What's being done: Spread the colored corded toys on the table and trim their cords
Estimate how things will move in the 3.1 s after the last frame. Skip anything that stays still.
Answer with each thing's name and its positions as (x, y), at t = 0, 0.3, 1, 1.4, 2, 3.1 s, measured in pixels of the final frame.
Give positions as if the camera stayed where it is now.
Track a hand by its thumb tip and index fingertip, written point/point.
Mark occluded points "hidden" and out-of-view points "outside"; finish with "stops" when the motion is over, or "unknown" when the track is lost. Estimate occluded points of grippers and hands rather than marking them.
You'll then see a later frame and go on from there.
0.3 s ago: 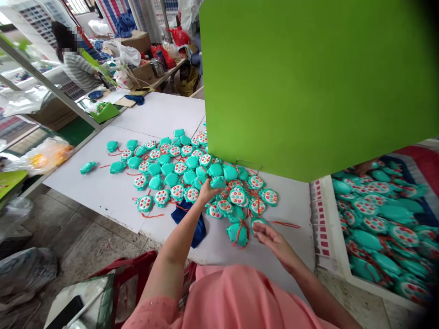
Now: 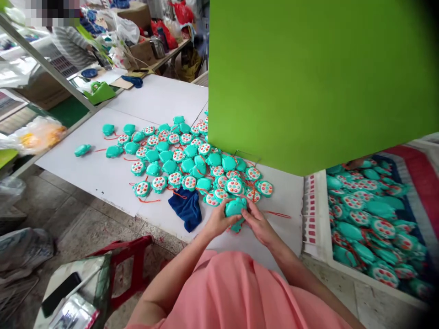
teal turtle toy with red cord: (235, 207) (235, 219) (237, 225) (233, 226) (228, 227) (200, 209)
left hand: (239, 214)/(233, 200) (234, 217)/(234, 214) (239, 237)/(236, 220) (240, 235)/(232, 218) (229, 223)/(228, 220) (200, 201)/(198, 201)
right hand: (243, 209)/(242, 195) (239, 220)/(237, 207) (234, 225)/(238, 207) (238, 216)/(233, 210) (233, 221)/(232, 216) (227, 237)/(226, 224)

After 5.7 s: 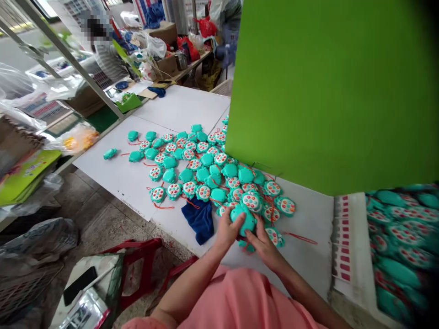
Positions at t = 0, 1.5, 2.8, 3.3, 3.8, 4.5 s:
teal turtle toy with red cord: (243, 219) (250, 240) (248, 244) (243, 245) (218, 180) (221, 182)
left hand: (244, 214)/(239, 210) (241, 231)/(245, 230) (253, 243)/(248, 237) (241, 240)/(242, 233) (219, 180)/(211, 169) (264, 189)/(256, 180)

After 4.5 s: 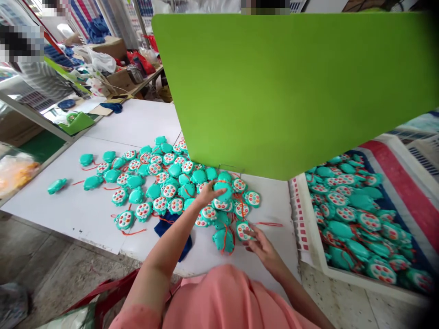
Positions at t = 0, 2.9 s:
left hand: (226, 189)/(220, 182) (211, 217)/(201, 201)
right hand: (249, 238)/(247, 224) (294, 266)/(292, 253)

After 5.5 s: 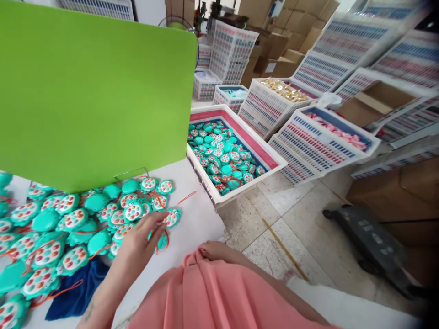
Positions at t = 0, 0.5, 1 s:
left hand: (164, 225)/(168, 216) (214, 253)/(215, 236) (258, 243)/(255, 230)

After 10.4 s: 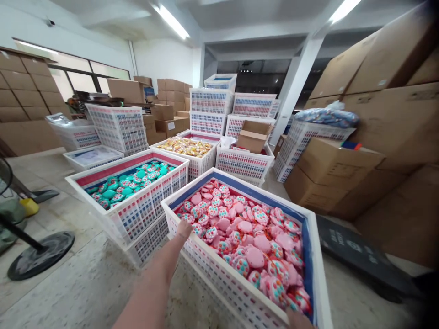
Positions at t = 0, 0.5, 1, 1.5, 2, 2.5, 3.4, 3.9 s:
white crate of pink toys: (240, 238) (248, 281) outside outside outside outside outside hidden
left hand: (193, 231)/(190, 230) (192, 281)/(187, 279) outside outside unknown

